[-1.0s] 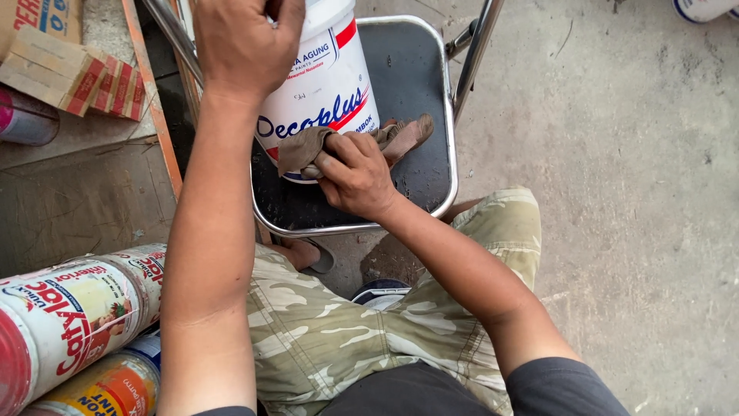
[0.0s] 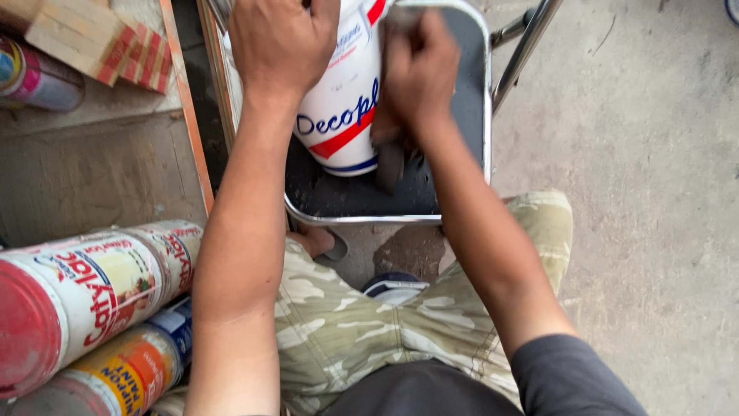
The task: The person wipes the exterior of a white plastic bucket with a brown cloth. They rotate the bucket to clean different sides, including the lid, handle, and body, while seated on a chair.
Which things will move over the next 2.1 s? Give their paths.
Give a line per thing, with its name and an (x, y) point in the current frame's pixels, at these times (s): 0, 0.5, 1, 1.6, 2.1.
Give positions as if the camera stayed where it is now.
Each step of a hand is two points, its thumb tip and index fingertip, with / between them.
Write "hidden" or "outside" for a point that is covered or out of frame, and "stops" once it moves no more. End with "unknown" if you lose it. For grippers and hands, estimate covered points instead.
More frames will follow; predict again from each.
white Decoplus plastic bucket: (333, 83) (335, 70) (320, 73) (326, 75) (350, 81)
brown cloth: (395, 121) (386, 118) (383, 98) (399, 118) (419, 140)
left hand: outside outside outside/(317, 31) outside/(340, 4) outside/(317, 28)
right hand: (398, 29)/(411, 47) (340, 112)/(351, 102) (346, 86)/(353, 108) (346, 66)/(369, 87) (426, 97)/(426, 110)

